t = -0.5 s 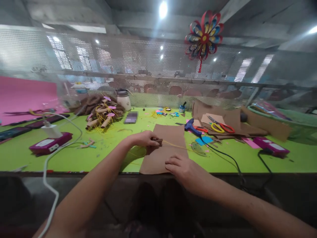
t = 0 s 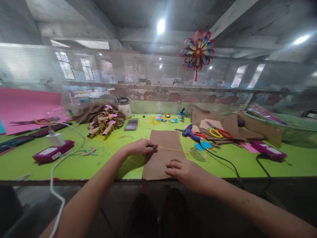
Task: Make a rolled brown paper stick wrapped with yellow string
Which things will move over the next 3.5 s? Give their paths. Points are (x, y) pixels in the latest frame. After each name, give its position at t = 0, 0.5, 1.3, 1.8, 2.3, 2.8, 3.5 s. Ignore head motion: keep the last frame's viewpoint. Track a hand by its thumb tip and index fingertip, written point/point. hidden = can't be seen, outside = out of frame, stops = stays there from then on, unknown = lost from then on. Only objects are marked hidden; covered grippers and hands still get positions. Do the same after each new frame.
brown paper sheet: (164, 157) (163, 157) (163, 156) (165, 151) (168, 146) stops
yellow string: (169, 149) (168, 152) (164, 153) (168, 148) (168, 149) (161, 147) hidden
right hand: (176, 175)/(167, 175) (176, 177)/(168, 176) (172, 147)/(170, 145) unknown

